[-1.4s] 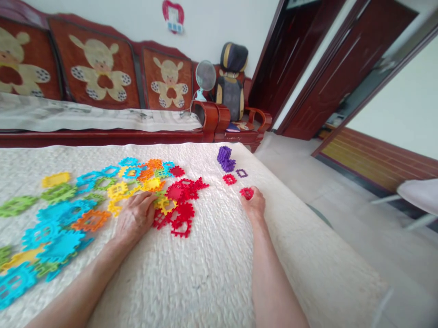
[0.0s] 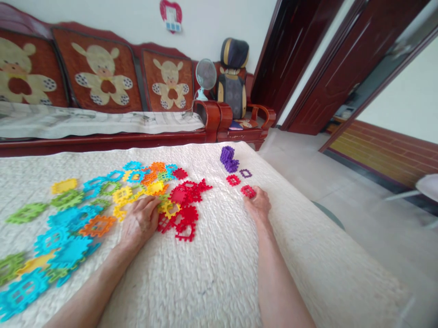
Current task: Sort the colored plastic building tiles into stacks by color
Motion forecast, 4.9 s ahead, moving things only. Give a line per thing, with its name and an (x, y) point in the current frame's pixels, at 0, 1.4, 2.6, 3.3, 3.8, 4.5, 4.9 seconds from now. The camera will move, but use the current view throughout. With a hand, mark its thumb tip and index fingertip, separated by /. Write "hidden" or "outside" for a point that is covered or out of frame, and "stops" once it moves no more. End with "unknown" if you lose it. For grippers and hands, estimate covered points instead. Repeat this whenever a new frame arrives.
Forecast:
red square lattice tile: (248, 191) (239, 191) hidden hidden hidden hidden hidden
solid red square tile: (179, 195) (181, 196) (236, 190) (247, 190) stops
right hand: (246, 196)/(251, 188) (179, 204)/(174, 195) (234, 198)/(239, 183) (246, 195)/(252, 185) (246, 195)/(246, 186) (203, 201)/(202, 189) (194, 203)/(191, 192)

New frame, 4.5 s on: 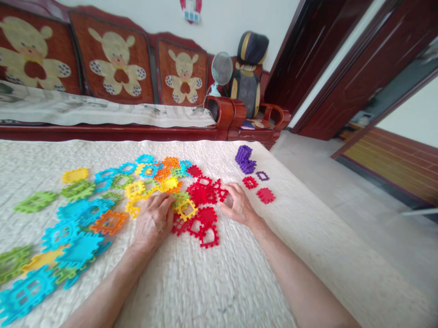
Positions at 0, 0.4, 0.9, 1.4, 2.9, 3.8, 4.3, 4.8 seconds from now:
red square window tile: (213, 192) (213, 197) (223, 185) (233, 186) (251, 180) (250, 179) (253, 177) (253, 180)
right hand: (220, 203)/(219, 190) (210, 204)/(208, 192) (224, 193)/(222, 176) (230, 189)/(232, 179) (246, 180)/(252, 179) (246, 181)/(254, 175) (248, 178)/(259, 174) (218, 190)/(213, 179)

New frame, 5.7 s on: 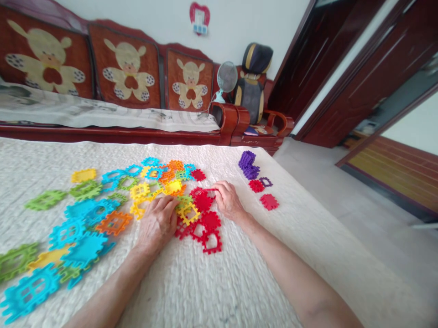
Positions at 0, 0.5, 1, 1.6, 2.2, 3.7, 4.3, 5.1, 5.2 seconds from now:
red square cutout tile: (211, 193) (238, 185) (238, 190) (252, 179) (257, 183) stops
right hand: (216, 192)/(210, 190) (243, 187)/(236, 178) (237, 189)/(241, 182) (248, 183)/(253, 176) (256, 186)/(258, 178) (203, 182)/(203, 172) (200, 192)/(202, 192) (199, 198)/(196, 190) (200, 188)/(197, 183)

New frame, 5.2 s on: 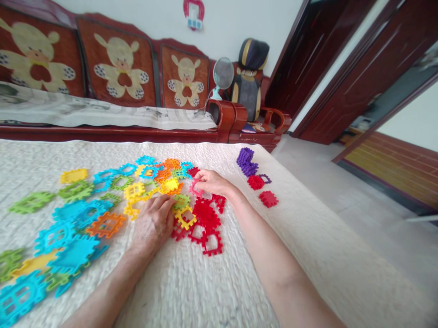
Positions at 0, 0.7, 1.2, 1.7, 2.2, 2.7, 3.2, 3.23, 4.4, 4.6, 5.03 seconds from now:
red square cutout tile: (197, 187) (232, 187) (231, 189) (263, 178) (257, 181) stops
left hand: (171, 208)/(176, 202) (171, 209)/(177, 203) (171, 209)/(177, 203) (171, 209)/(177, 203) (171, 208)/(177, 202) (170, 209)/(177, 203) (169, 210)/(178, 209) (169, 211)/(178, 210) (155, 222)/(163, 222) (154, 221)/(163, 221) (177, 225)/(183, 215)
right hand: (198, 186)/(194, 181) (232, 194)/(234, 182) (230, 195)/(232, 184) (263, 180)/(266, 174) (258, 182)/(263, 175) (221, 197)/(215, 192) (218, 204)/(210, 198) (219, 206)/(211, 198) (228, 220)/(220, 214) stops

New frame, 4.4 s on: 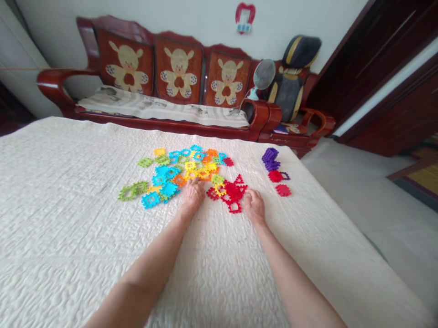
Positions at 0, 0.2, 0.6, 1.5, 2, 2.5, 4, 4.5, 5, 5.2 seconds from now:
red heart-cutout tile: (234, 207) (234, 207) (234, 207) (234, 207) (241, 200) (257, 199) (279, 175) stops
yellow square frame tile: (220, 190) (220, 190) (220, 192) (210, 186) hidden hidden hidden hidden hidden hidden
left hand: (201, 187)/(205, 189) (201, 186)/(205, 188) (215, 190)/(218, 186) (212, 189)/(216, 187) stops
right hand: (248, 197)/(243, 192) (246, 197)/(241, 192) (246, 196)/(241, 192) (243, 200)/(240, 200) (244, 201)/(240, 202) (262, 197)/(254, 189) (276, 180)/(279, 176) (277, 174)/(281, 172) stops

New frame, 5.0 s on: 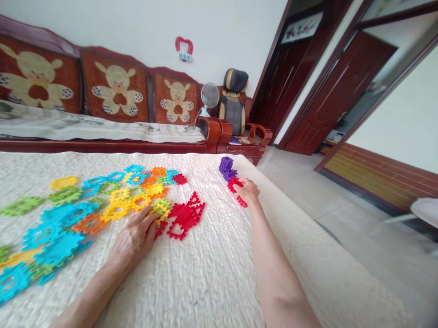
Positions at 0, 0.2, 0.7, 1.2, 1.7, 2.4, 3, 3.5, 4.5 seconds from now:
red heart-cutout tile: (177, 230) (177, 230) (177, 230) (177, 230) (171, 221) (198, 204) (194, 206) (193, 208) (219, 180)
left hand: (156, 222)/(160, 217) (156, 222)/(160, 217) (155, 221)/(161, 217) (154, 221)/(161, 218) (142, 216)/(151, 210) (144, 218)/(153, 212) stops
right hand: (234, 185)/(237, 182) (234, 185)/(237, 182) (225, 176)/(222, 174) (185, 234)/(172, 227) (175, 230)/(170, 231) (201, 208)/(195, 199) (193, 212)/(189, 198) (197, 218)/(188, 201) (217, 186)/(219, 176)

